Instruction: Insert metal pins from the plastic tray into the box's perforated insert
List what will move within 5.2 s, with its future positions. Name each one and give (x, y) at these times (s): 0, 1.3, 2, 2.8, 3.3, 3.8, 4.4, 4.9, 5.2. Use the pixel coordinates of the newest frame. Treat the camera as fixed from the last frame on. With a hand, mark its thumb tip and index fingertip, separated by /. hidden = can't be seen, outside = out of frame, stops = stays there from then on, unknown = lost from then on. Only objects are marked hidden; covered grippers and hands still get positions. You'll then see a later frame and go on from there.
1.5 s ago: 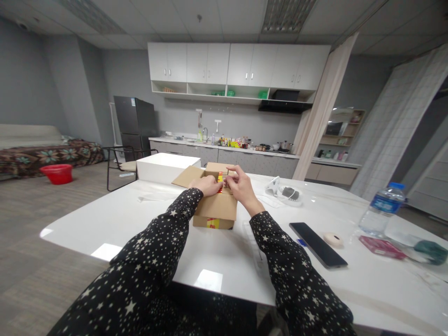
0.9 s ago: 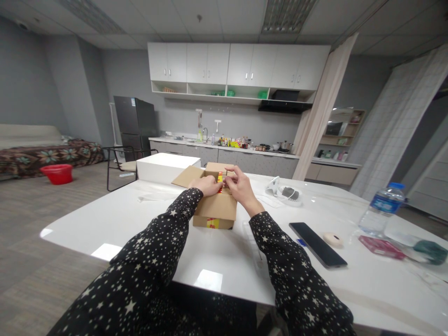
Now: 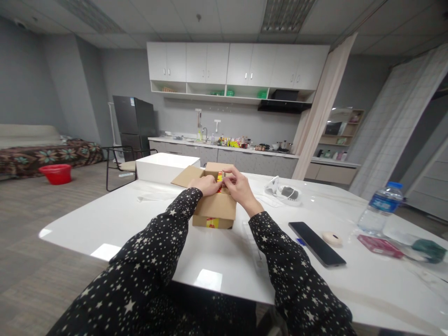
right hand: (225, 179)/(222, 173) (233, 179)/(223, 177) (231, 183)/(222, 185) (236, 183)/(224, 185) (235, 184)/(225, 185) (263, 200)/(256, 201) (272, 237)/(265, 228) (275, 252)/(265, 230) (275, 250)/(265, 231)

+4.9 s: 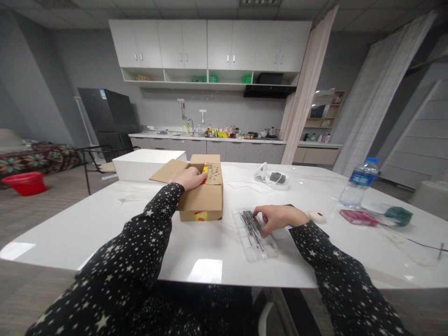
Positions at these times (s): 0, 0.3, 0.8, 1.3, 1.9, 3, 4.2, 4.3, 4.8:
thin metal pin: hidden hidden hidden hidden (252, 218) (248, 198) (218, 163) (217, 166) (215, 168)
right hand: (263, 238)/(254, 217) (263, 236)/(254, 218) (263, 235)/(252, 214) (264, 237)/(251, 214) (253, 219)/(252, 214) (247, 191)/(247, 192) (218, 152)/(214, 150) (216, 154)/(212, 151) (214, 157)/(211, 153)

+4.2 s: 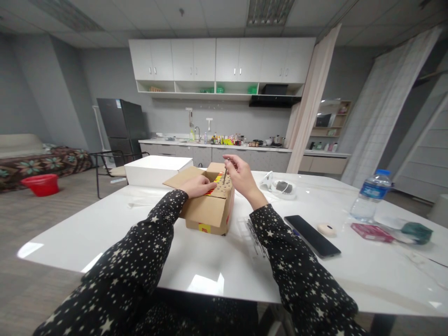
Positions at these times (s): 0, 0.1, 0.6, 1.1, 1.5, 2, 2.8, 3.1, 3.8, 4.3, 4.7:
right hand: (225, 161)/(221, 158) (224, 162)/(219, 159) (221, 165)/(218, 161) (220, 169)/(220, 163) (220, 171)/(220, 162) (221, 170)/(222, 162) (224, 170)/(226, 163) (219, 172)/(220, 163) stops

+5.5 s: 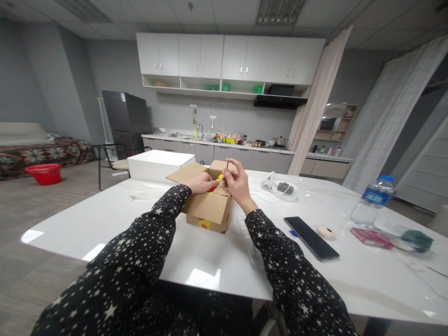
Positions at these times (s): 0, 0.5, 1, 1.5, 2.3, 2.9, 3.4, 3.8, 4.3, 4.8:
thin metal pin: (226, 173) (225, 173) (226, 172) (226, 172) (225, 173) (226, 173) (226, 176) (227, 180) (225, 182) hidden
right hand: (224, 169)/(225, 161) (223, 170)/(223, 162) (224, 169)/(225, 162) (224, 169)/(225, 163) (224, 170)/(224, 163) (223, 172)/(224, 167) (224, 172)/(225, 171) (230, 173)/(227, 178) (226, 178)/(222, 188) (226, 177)/(222, 183)

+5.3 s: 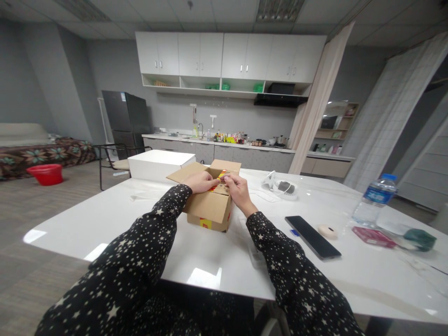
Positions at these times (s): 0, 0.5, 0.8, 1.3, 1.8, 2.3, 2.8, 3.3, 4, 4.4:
right hand: (225, 177)/(222, 185) (242, 175)/(243, 180) (253, 205)/(253, 208) (261, 218)/(256, 219) (264, 228)/(255, 221) (267, 227)/(263, 223) (270, 236)/(257, 220) (270, 238)/(257, 219) (266, 224)/(258, 220) (263, 211)/(262, 215)

